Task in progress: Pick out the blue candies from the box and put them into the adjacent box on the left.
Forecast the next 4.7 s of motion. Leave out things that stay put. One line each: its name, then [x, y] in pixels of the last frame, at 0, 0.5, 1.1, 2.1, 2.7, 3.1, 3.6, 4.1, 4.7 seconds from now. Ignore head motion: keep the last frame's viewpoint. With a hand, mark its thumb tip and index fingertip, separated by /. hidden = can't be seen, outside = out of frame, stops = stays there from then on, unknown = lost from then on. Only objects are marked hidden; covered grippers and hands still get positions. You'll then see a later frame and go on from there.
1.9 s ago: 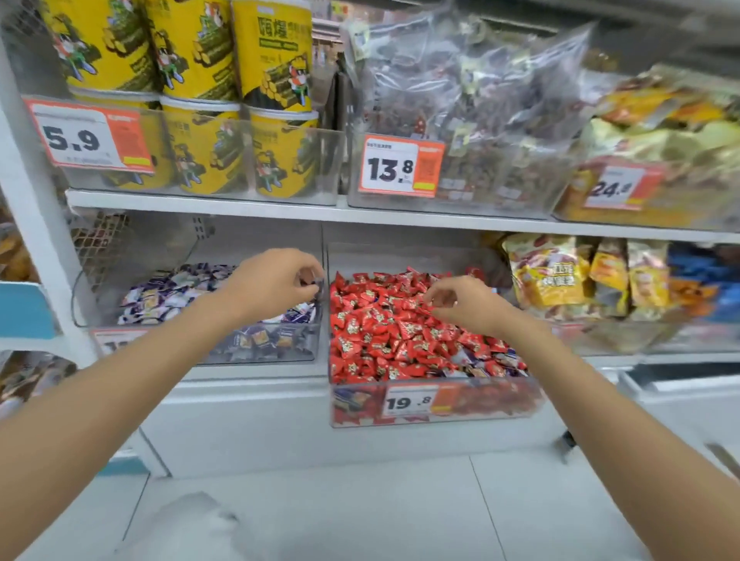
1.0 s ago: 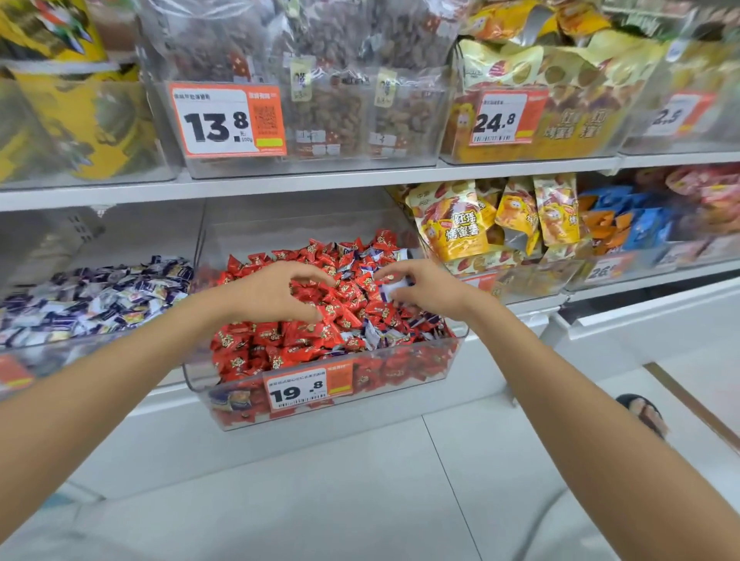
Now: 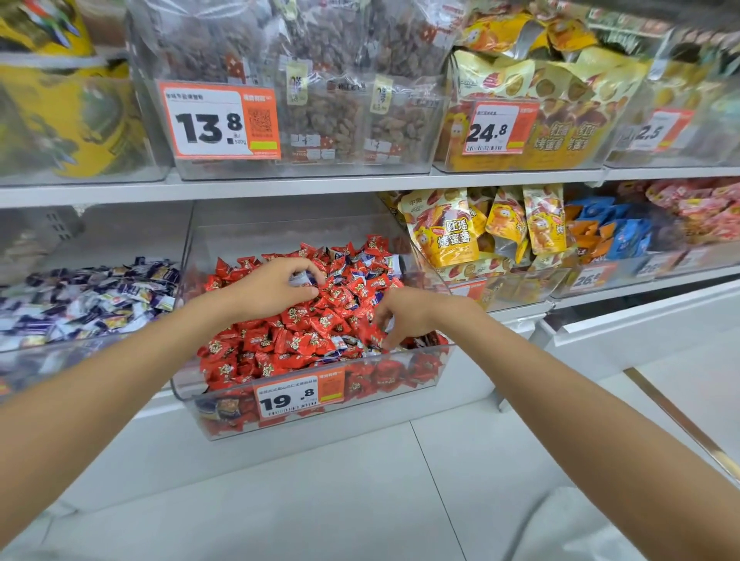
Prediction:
bunch of blue and white candies: [302, 279] [332, 271] [276, 263] [304, 257] [331, 261] [296, 241] [259, 250] stops
bunch of blue and white candies: [397, 271] [379, 255] hidden [393, 280] [399, 247] [388, 251] [329, 271] [354, 255] [355, 244]
left hand: [320, 289]/[326, 287] [362, 274]/[359, 259] [292, 270]/[298, 272] [303, 276]/[314, 274] [340, 278]/[331, 265] [312, 246]/[321, 227] [266, 251]/[274, 245] [271, 242]/[267, 261] [281, 254]/[285, 243]
right hand: [383, 347]/[375, 329] [348, 262]/[351, 246] [368, 305]/[388, 310] [380, 283]/[380, 294] [383, 256]/[384, 261] [372, 259]/[371, 260] [310, 286]/[322, 286] [330, 264]/[334, 271] [347, 253]/[340, 248]

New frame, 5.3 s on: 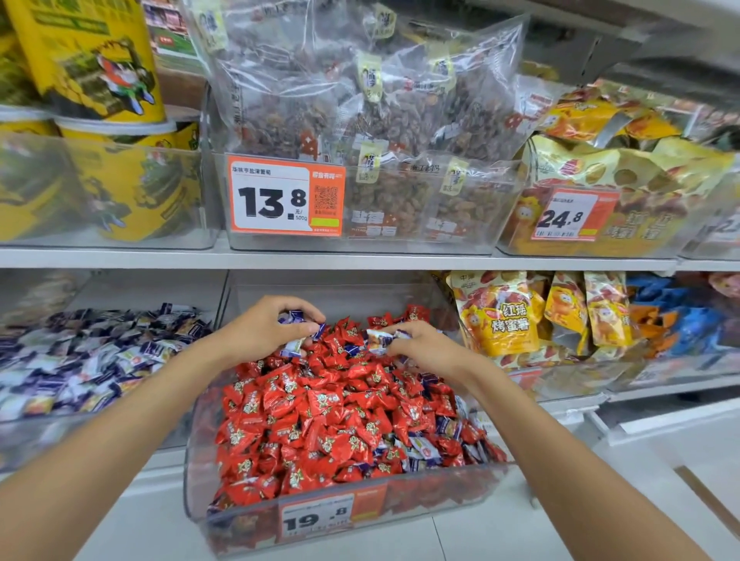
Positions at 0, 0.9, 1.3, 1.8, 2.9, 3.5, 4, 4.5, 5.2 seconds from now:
bunch of blue and white candies: [297, 325] outside outside hidden hidden hidden hidden hidden hidden
bunch of blue and white candies: [385, 339] [127, 308] [133, 323] hidden hidden hidden hidden hidden hidden
bunch of blue and white candies: hidden hidden hidden hidden hidden [381, 310] [396, 322] [386, 298] [402, 335]
left hand: [318, 326]/[324, 326] [0, 349]/outside [24, 357]/[30, 326] [262, 384]/[256, 376] [416, 334]/[406, 325] [400, 313]/[392, 317] [406, 329]/[400, 323] [397, 306]/[395, 305] [417, 352]/[401, 337]
right hand: [386, 349]/[371, 346] [115, 319]/[122, 320] [108, 349]/[119, 297] [429, 389]/[423, 367] [483, 402]/[471, 362] [485, 404]/[470, 364] [476, 403]/[476, 352] [484, 407]/[478, 355] [481, 408]/[478, 353]

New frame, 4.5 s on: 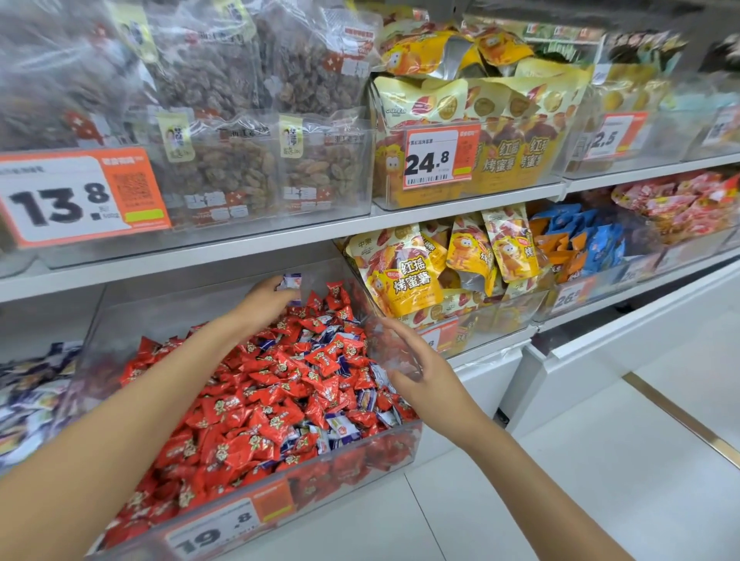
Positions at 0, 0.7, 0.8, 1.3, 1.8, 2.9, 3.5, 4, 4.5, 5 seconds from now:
bunch of blue and white candies: [289, 283] [320, 317] [310, 307] [245, 319] [181, 329] [185, 326] [188, 326] stops
left hand: [302, 289]/[302, 288] [336, 330]/[321, 319] [327, 315]/[310, 316] [263, 312]/[272, 307] [199, 326]/[208, 317] [200, 323]/[205, 314] [202, 323]/[210, 311] [205, 329]/[212, 318] stops
right hand: [392, 371]/[377, 320] [390, 372]/[377, 318] [389, 374]/[377, 319] [380, 379]/[374, 320] [321, 338]/[298, 319] [257, 384]/[250, 355] [310, 317]/[288, 307] [274, 368]/[295, 354] [291, 314]/[284, 311] [317, 316]/[297, 297]

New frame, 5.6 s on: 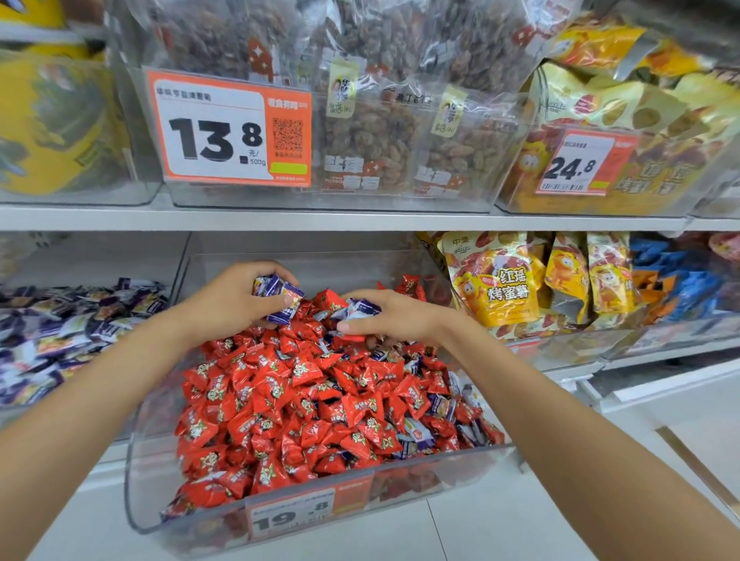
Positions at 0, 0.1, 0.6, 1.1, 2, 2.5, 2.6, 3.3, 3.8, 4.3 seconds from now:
bunch of blue and white candies: [277, 297] [277, 297] [277, 297] [279, 297] [279, 298] [278, 297] [277, 297] [134, 309] outside hidden
bunch of blue and white candies: [360, 310] [362, 306] [389, 288] [359, 311] [380, 303] [335, 307] [347, 301] [339, 308] [65, 285] hidden
left hand: [291, 299]/[298, 289] [291, 299]/[299, 290] [292, 300]/[300, 290] [294, 299]/[302, 288] [293, 300]/[301, 289] [292, 297]/[300, 289] [292, 300]/[301, 290] [164, 315]/[169, 310] outside [40, 313]/[52, 292]
right hand: [339, 328]/[335, 304] [343, 316]/[335, 294] [365, 290]/[382, 308] [350, 333]/[357, 324] [358, 308]/[374, 318] [330, 325]/[317, 293] [343, 319]/[330, 285] [313, 335]/[312, 317] [47, 317]/[52, 277] [223, 303]/[212, 289]

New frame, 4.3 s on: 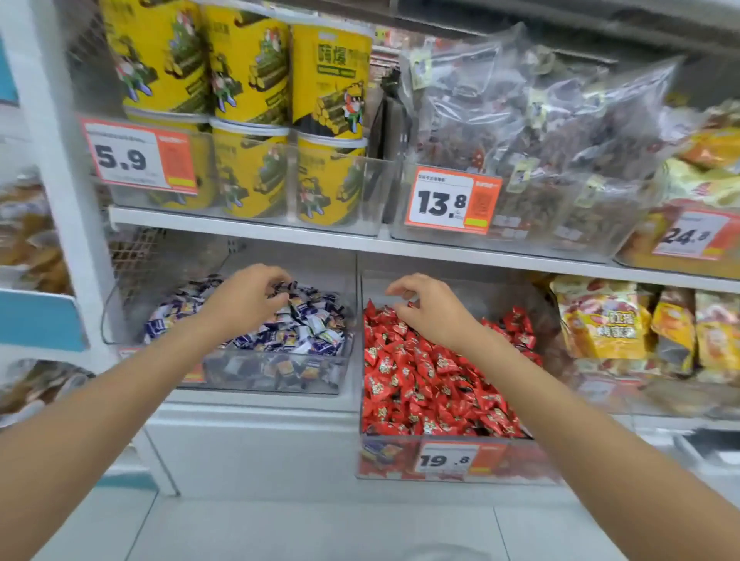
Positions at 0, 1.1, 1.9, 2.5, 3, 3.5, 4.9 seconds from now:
bunch of blue and white candies: hidden hidden [481, 345] [529, 327] [567, 335] [568, 339] [569, 346]
left hand: [286, 297]/[288, 285] [429, 293]/[435, 293] [432, 308]/[438, 308] [449, 322]/[457, 318] [551, 345]/[548, 327] [529, 336]/[522, 305] [442, 314]/[452, 315]
right hand: [397, 307]/[388, 297] [500, 363]/[475, 327] [479, 368]/[466, 330] [524, 335]/[522, 335] [556, 325]/[542, 333] [560, 322]/[534, 319] [555, 348]/[555, 348]

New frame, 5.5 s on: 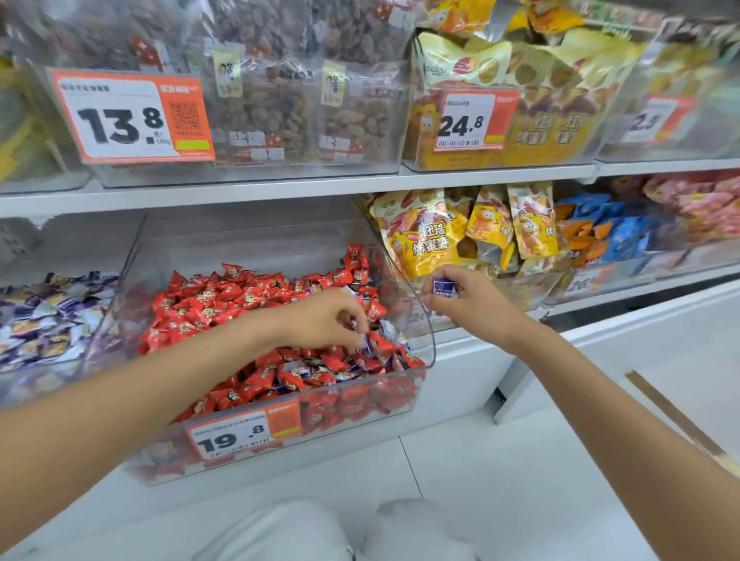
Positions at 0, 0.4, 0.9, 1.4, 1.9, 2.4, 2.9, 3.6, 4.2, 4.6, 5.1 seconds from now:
bunch of blue and white candies: [443, 288] [460, 297] [457, 303] [455, 288] [463, 303] [446, 285] [102, 307] hidden hidden hidden hidden
bunch of blue and white candies: [350, 320] [346, 309] [379, 328] [341, 290] [373, 344] [302, 285] outside hidden hidden hidden hidden
left hand: [364, 346]/[360, 344] [354, 298]/[373, 299] [390, 340]/[386, 321] [346, 291]/[357, 289] [394, 376]/[402, 360] [318, 310]/[320, 293] outside [78, 308]/[93, 294] [301, 388]/[323, 377] [237, 305]/[264, 288] [235, 343]/[253, 305]
right hand: [423, 297]/[427, 299] [438, 303]/[439, 301] [436, 311]/[437, 308] [433, 295]/[432, 293] [441, 309]/[443, 307] [425, 299]/[425, 291] [102, 335]/[78, 325] [288, 303]/[279, 294] [370, 325]/[354, 319] [344, 332]/[320, 328] [324, 318]/[327, 309]

